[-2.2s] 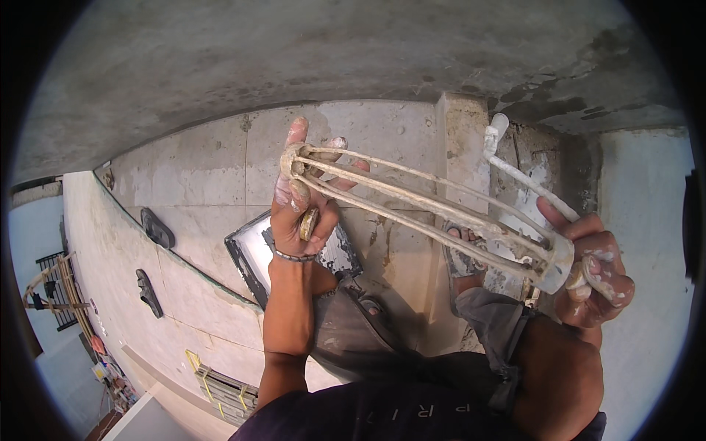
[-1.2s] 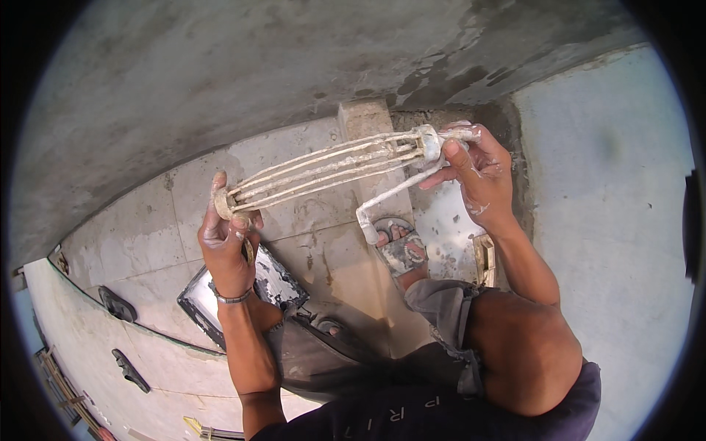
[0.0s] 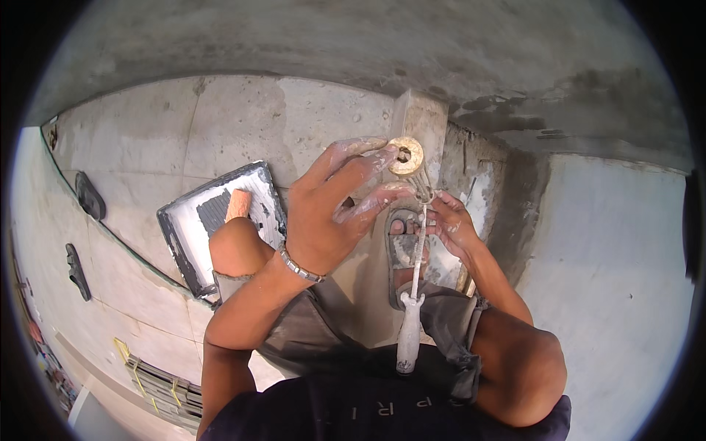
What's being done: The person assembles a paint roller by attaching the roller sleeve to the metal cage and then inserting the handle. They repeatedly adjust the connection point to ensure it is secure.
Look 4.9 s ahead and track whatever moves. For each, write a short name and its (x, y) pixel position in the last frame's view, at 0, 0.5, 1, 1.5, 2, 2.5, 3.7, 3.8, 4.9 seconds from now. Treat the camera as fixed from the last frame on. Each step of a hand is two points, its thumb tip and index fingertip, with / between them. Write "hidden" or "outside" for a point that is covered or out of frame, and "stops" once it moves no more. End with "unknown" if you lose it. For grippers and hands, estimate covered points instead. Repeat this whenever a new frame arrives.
paint roller frame with wire cage and white handle: (419, 190) (413, 143) (439, 147) (430, 163) (423, 217) (412, 215) (310, 174) (312, 175) (344, 210)
round yellowish roller end cap: (346, 204) (285, 181) (293, 188) (316, 198) (369, 244) (355, 243) hidden hidden hidden
left hand: (389, 186)/(388, 151) (306, 137)/(311, 130) (315, 146)/(321, 144) (333, 158)/(335, 154) (416, 251)/(399, 208) (408, 247)/(389, 198) (318, 172)/(301, 145) (319, 173)/(303, 147) (337, 226)/(330, 207)
right hand: (432, 195)/(422, 194) (488, 160)/(477, 156) (527, 158)/(522, 145) (502, 177)/(494, 166) (451, 194)/(439, 187) (435, 191)/(422, 187) (316, 178)/(310, 194) (317, 182)/(311, 198) (328, 188)/(346, 211)

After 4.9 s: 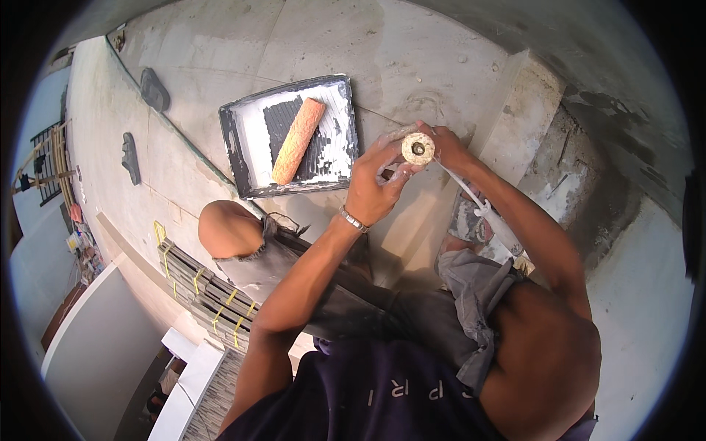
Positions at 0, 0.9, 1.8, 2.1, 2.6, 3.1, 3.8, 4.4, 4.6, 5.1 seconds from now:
paint roller frame with wire cage and white handle: (425, 152) (411, 152) (408, 138) (409, 144) (405, 142) (408, 143) (428, 140) stops
left hand: (411, 166)/(410, 143) (396, 160)/(396, 145) (395, 144)/(396, 135) (394, 149)/(398, 137) (393, 149)/(393, 139) (396, 146)/(393, 139) (414, 155)/(415, 139) (416, 157)/(422, 139) stops
right hand: (414, 123)/(426, 152) (430, 112)/(436, 119) (488, 103)/(492, 104) (559, 96)/(562, 95) (544, 88)/(550, 83) (539, 82)/(547, 82) (498, 124)/(501, 116) (434, 164)/(442, 143) (433, 166)/(440, 143) (442, 152)/(448, 139)

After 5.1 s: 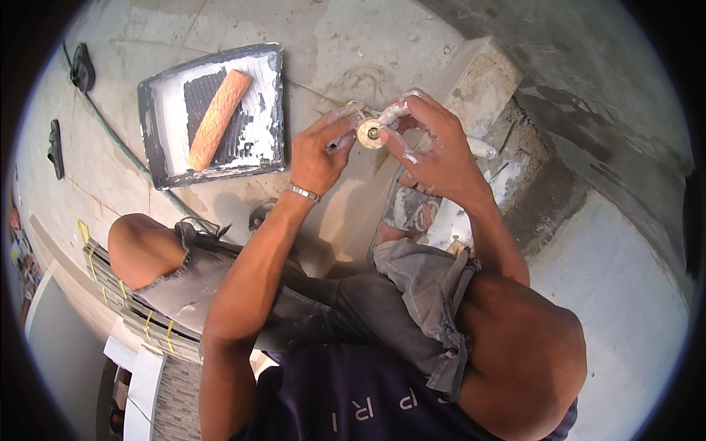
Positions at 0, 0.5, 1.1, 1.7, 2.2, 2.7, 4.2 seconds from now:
paint roller frame with wire cage and white handle: (365, 122) (363, 122) (363, 119) (356, 114) (341, 114) (328, 114) (346, 103)
left hand: (351, 137)/(356, 117) (355, 137)/(353, 117) (350, 137)/(347, 116) (332, 133)/(335, 114) (317, 134)/(318, 119) (300, 132)/(304, 120) (327, 85)/(326, 71)
right hand: (383, 134)/(390, 119) (382, 132)/(386, 117) (382, 139)/(384, 118) (436, 119)/(445, 112) (511, 175)/(513, 178) (491, 138)/(494, 138) (447, 286)/(443, 286)

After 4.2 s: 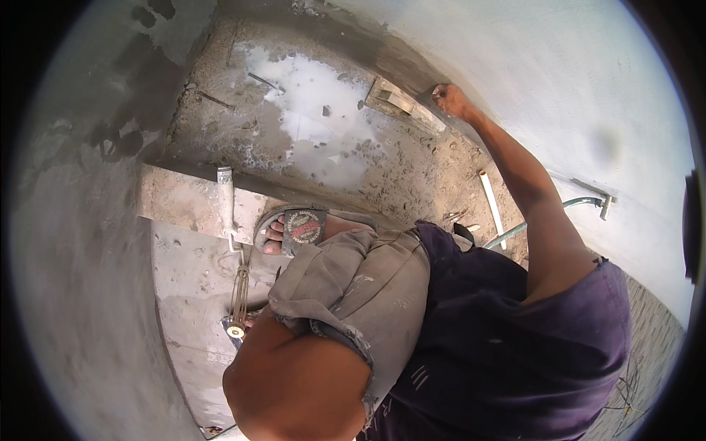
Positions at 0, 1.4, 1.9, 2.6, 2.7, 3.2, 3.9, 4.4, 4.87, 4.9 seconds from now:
paint roller frame with wire cage and white handle: (240, 289) (232, 302) (229, 304) (233, 294) (234, 296) (228, 299) (237, 306) stops
thin metal nail: hidden (460, 217) (455, 214) (231, 178) (196, 259) (216, 319) (226, 324) (237, 330) (242, 327) (242, 325)
left hand: (232, 315)/(225, 312) (205, 317)/(201, 313) (210, 324)/(207, 320) (245, 308)/(242, 301) (245, 306)/(240, 299) (236, 305)/(235, 296) (243, 314)/(248, 300) (248, 312)/(254, 300) (251, 312)/(260, 300) (252, 312)/(260, 301)
right hand: (432, 99)/(434, 101) (448, 224)/(448, 220) (447, 220)/(447, 216) (232, 171)/(228, 164) (197, 242)/(191, 238) (206, 309)/(202, 301) (229, 314)/(225, 311) (236, 316)/(231, 315) (245, 312)/(239, 314) (246, 311)/(240, 313)

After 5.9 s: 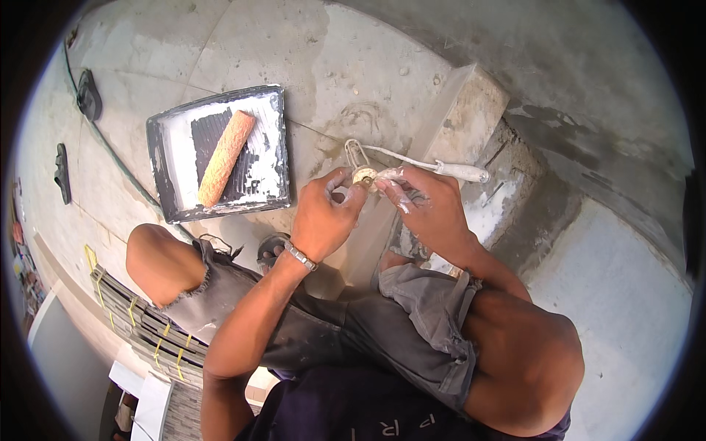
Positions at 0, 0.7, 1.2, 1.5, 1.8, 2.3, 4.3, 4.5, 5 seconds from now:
paint roller frame with wire cage and white handle: (357, 159) (361, 157) (360, 156) (358, 156) (359, 156) (355, 157) (360, 164) (369, 149) (368, 149)
thin metal nail: (374, 181) (376, 180) (377, 180) (376, 181) (376, 182) hidden hidden (392, 165) (382, 164)
left hand: (363, 186)/(356, 180) (362, 183)/(357, 182) (355, 180)/(360, 176) (358, 183)/(355, 182) (366, 183)/(358, 183) (360, 188)/(358, 188) (374, 192)/(367, 185) (375, 166)/(368, 168) (364, 158)/(363, 171)
right hand: (387, 192)/(385, 178) (417, 186)/(402, 166) (391, 193)/(390, 179) (390, 194)/(386, 180) (393, 197)/(387, 181) (391, 205)/(380, 187) (397, 189)/(391, 176) (403, 173)/(401, 162) (394, 170)/(398, 163)

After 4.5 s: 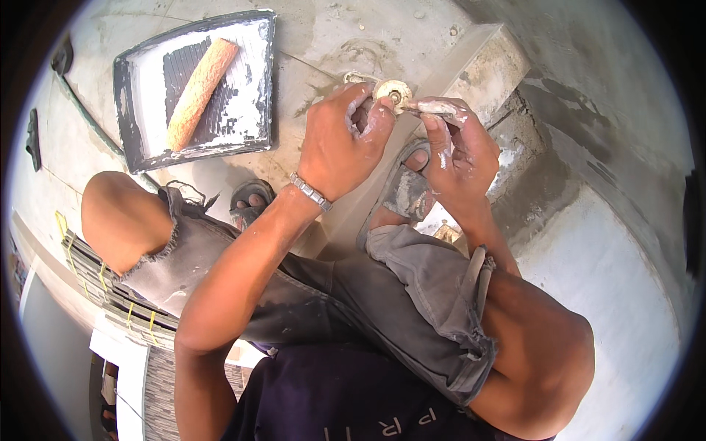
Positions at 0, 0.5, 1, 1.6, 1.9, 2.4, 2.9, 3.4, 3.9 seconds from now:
paint roller frame with wire cage and white handle: (381, 88) (381, 88) (396, 93) (403, 90) (403, 88) (405, 83) (401, 82) (396, 81) (384, 91)
round yellowish roller end cap: hidden hidden (338, 143) (346, 144) (349, 143) (352, 140) hidden hidden hidden
thin metal nail: (409, 109) (400, 106) (411, 100) (415, 91) (415, 88) (419, 90) (412, 99) stops
left hand: (387, 109)/(376, 110) (376, 96)/(370, 113) (378, 88)/(381, 107) (399, 91)/(392, 107) (399, 89)/(392, 103) (394, 82)/(393, 103) (398, 88)/(375, 106) (399, 89)/(381, 107) (388, 108)/(377, 103)
right hand: (421, 121)/(421, 108) (413, 115)/(421, 108) (421, 114)/(429, 102) (430, 101)/(431, 92) (425, 95)/(432, 83) (431, 101)/(434, 90) (425, 112)/(427, 98) (421, 115)/(422, 102) (423, 105)/(424, 97)

